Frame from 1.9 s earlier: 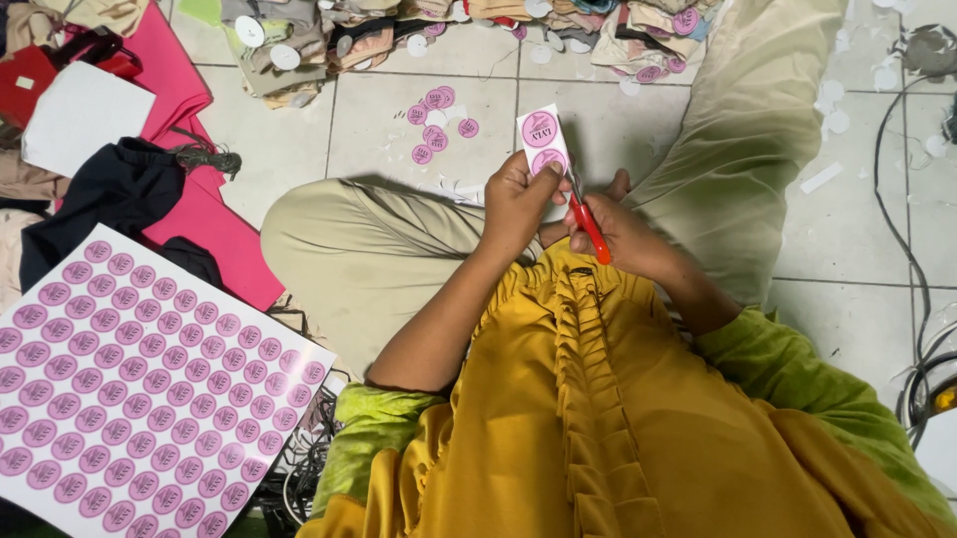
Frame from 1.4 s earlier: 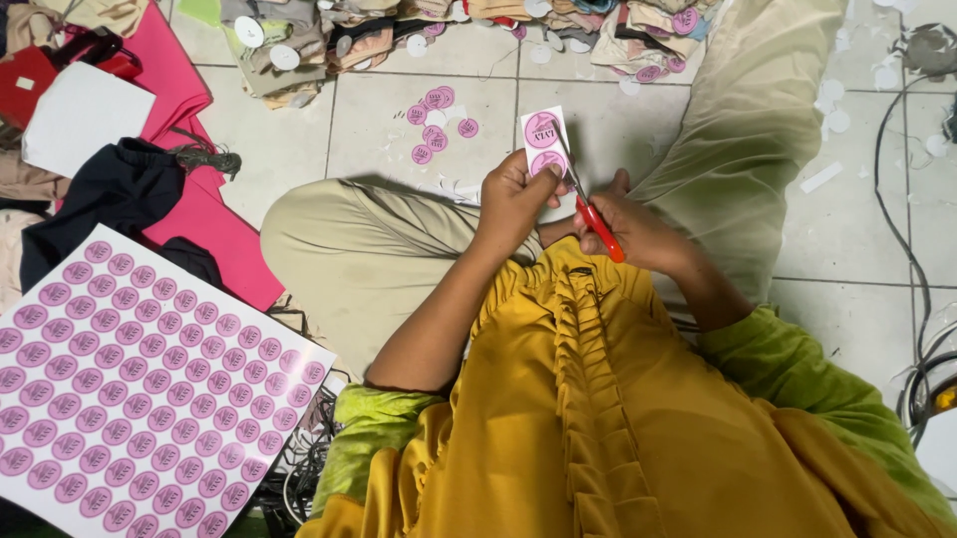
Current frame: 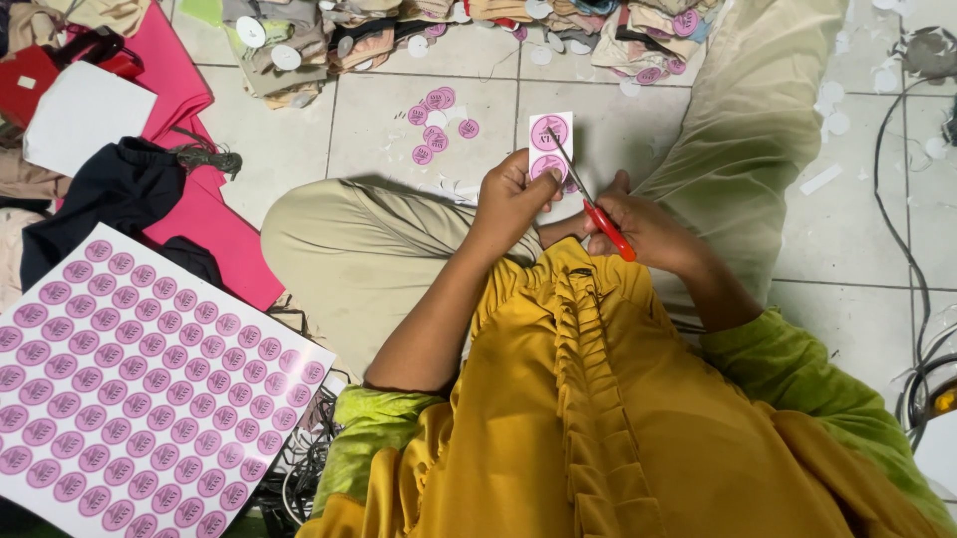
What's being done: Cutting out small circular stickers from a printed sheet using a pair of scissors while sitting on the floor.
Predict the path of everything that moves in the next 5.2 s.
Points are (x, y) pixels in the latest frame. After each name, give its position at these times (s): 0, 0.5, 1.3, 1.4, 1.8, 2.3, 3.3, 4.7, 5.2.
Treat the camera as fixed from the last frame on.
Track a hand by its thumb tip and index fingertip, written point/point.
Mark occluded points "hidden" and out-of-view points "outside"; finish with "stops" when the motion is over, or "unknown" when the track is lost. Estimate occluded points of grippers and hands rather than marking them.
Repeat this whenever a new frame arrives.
red-handled scissors: (592, 208) (581, 210) (582, 207) (582, 207) (582, 207) (584, 210) (587, 213) (573, 212) (573, 210)
white paper piece with pink sticker print: (550, 145) (553, 143) (558, 148) (558, 148) (558, 150) (558, 156) (557, 164) (564, 171) (564, 168)
left hand: (555, 176)/(555, 180) (549, 169)/(550, 178) (550, 175)/(554, 182) (550, 176)/(552, 182) (552, 178)/(553, 185) (547, 184)/(548, 192) (538, 191)/(541, 197) (545, 185)/(545, 189) (544, 183)/(547, 187)
right hand: (581, 251)/(599, 231) (573, 255)/(576, 244) (570, 254)/(580, 237) (571, 255)/(583, 235) (574, 258)/(585, 236) (579, 264)/(590, 237) (577, 260)/(593, 236) (562, 263)/(569, 238) (562, 256)/(568, 234)

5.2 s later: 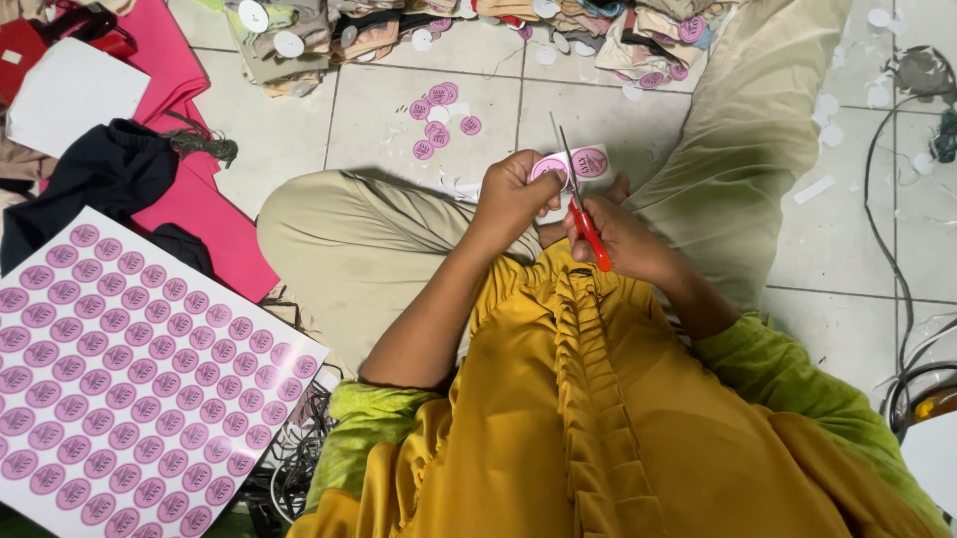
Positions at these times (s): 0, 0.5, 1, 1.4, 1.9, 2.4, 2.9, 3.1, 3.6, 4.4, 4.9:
white paper piece with pink sticker print: (574, 166) (573, 170) (572, 173) (570, 176) (572, 174) (574, 178) (574, 179) (576, 183) (575, 184) (574, 192) (576, 195)
left hand: (553, 180)/(556, 184) (552, 183)/(550, 189) (552, 185)/(550, 192) (553, 185)/(548, 191) (560, 177)/(558, 180) (559, 180)/(557, 187) (554, 183)/(556, 188) (554, 186)/(553, 192) (554, 186)/(552, 193) (546, 194)/(543, 198) (544, 200)/(541, 204)
right hand: (566, 255)/(572, 233) (573, 263)/(581, 241) (574, 263)/(583, 239) (572, 266)/(583, 243) (571, 262)/(575, 243) (570, 259)/(567, 239) (566, 261)/(572, 237) (573, 263)/(578, 238) (576, 263)/(582, 234) (583, 271)/(588, 248) (585, 271)/(593, 244)

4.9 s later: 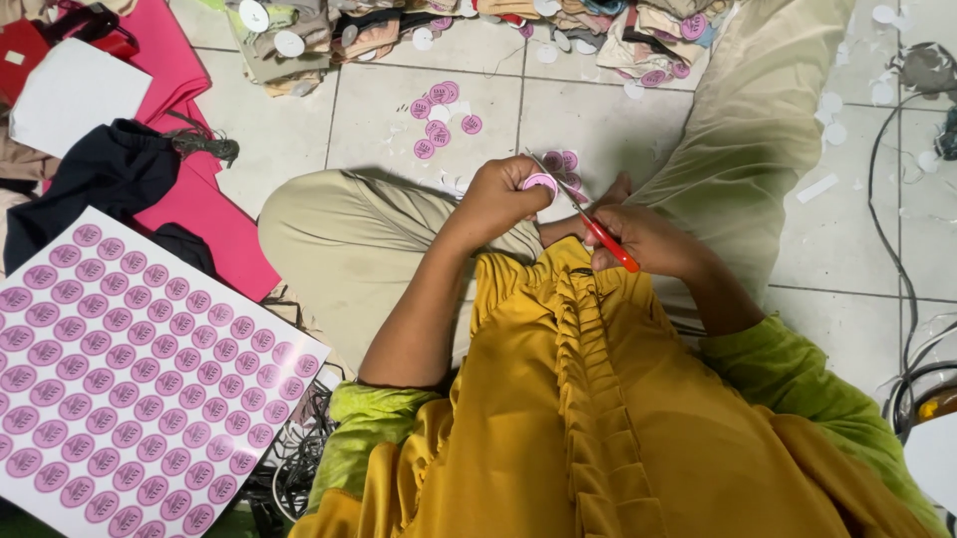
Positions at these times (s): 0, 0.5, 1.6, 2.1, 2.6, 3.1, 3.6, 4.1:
red-handled scissors: (589, 221) (586, 216) (614, 211) (607, 209) (604, 208) (601, 209) (639, 172) (658, 165)
white paper piece with pink sticker print: (576, 194) hidden hidden hidden hidden hidden (584, 181) (607, 192)
round pink sticker: (540, 185) (541, 186) (435, 130) stops
left hand: (543, 200)/(540, 203) (545, 199)/(542, 203) (500, 176)/(491, 157) (542, 227)/(540, 201) (530, 218)/(532, 190) (529, 206)/(528, 182) (581, 183)/(584, 177) (600, 223)/(589, 195)
right hand: (586, 271)/(593, 243) (569, 261)/(597, 243) (602, 246)/(621, 235) (597, 242)/(614, 236) (593, 240)/(611, 237) (590, 242)/(611, 238) (619, 186)/(615, 194) (614, 188)/(630, 172)

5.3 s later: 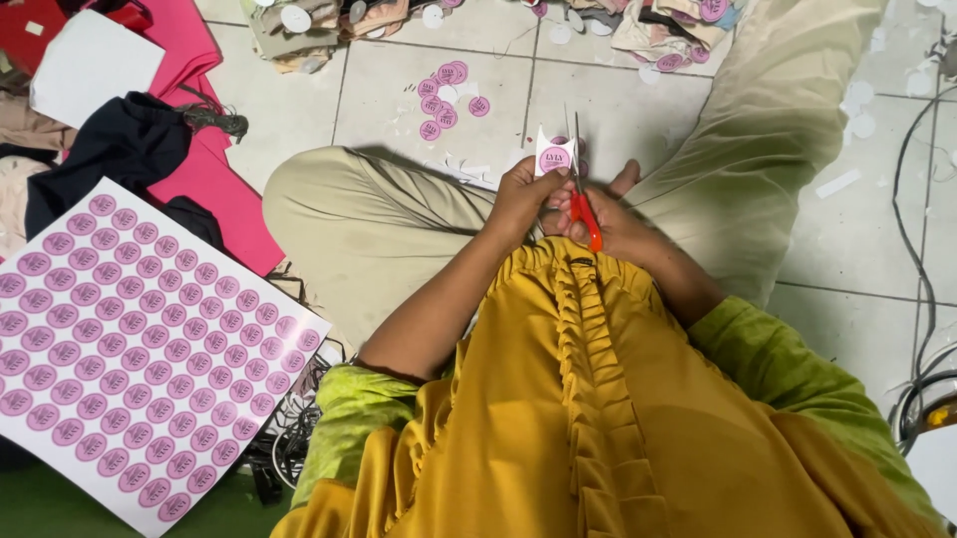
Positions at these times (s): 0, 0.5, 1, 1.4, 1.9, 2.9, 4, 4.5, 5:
right hand: (569, 227)/(562, 203) (569, 230)/(563, 213) (572, 230)/(564, 217) (575, 231)/(566, 220) (568, 228)/(564, 220) (568, 232)/(567, 220) (571, 238)/(579, 227) stops

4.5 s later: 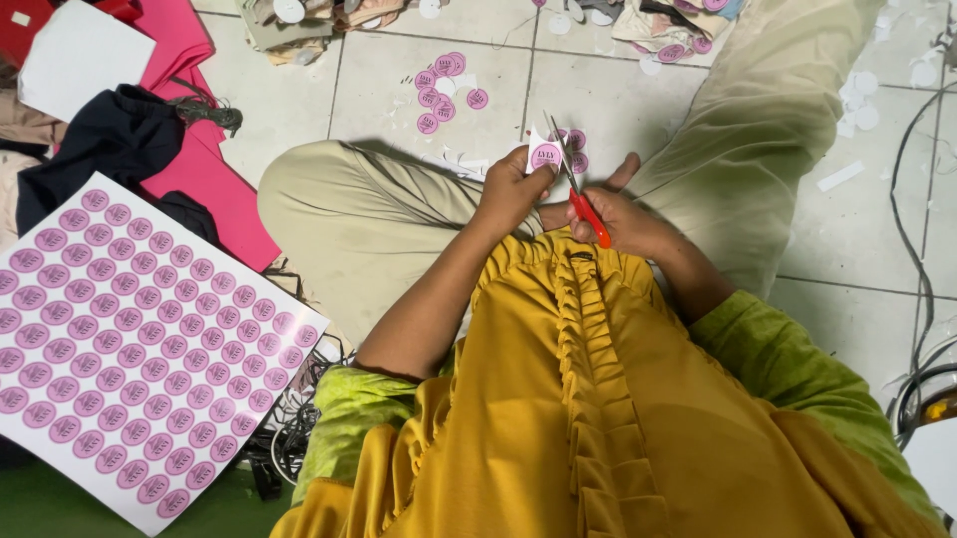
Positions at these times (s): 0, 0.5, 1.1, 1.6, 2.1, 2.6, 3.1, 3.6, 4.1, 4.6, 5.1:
left hand: (550, 172)/(553, 169) (551, 170)/(553, 168) (552, 168)/(553, 168) (551, 172)/(553, 172) (548, 173)/(552, 175) (543, 178)/(547, 180) (535, 184)/(537, 183) (540, 163)/(541, 162) (540, 168)/(541, 168) (546, 171)/(549, 171) (544, 173)/(547, 174)

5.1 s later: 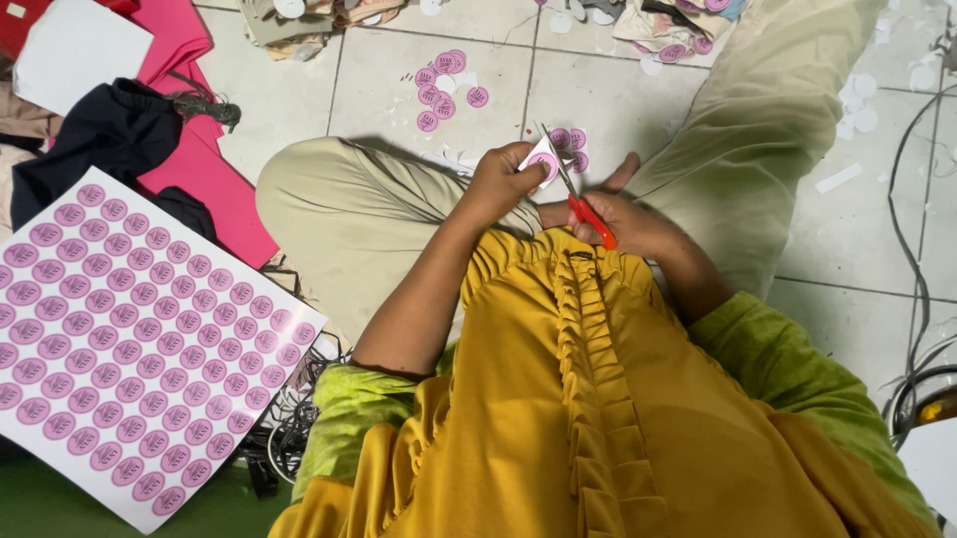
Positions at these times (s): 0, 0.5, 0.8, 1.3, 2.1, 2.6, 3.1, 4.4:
left hand: (546, 171)/(548, 172) (542, 174)/(541, 179) (536, 178)/(536, 182) (534, 178)/(533, 182) (547, 151)/(544, 154) (547, 152)/(543, 153) (555, 165)/(551, 170) (554, 161)/(551, 162)

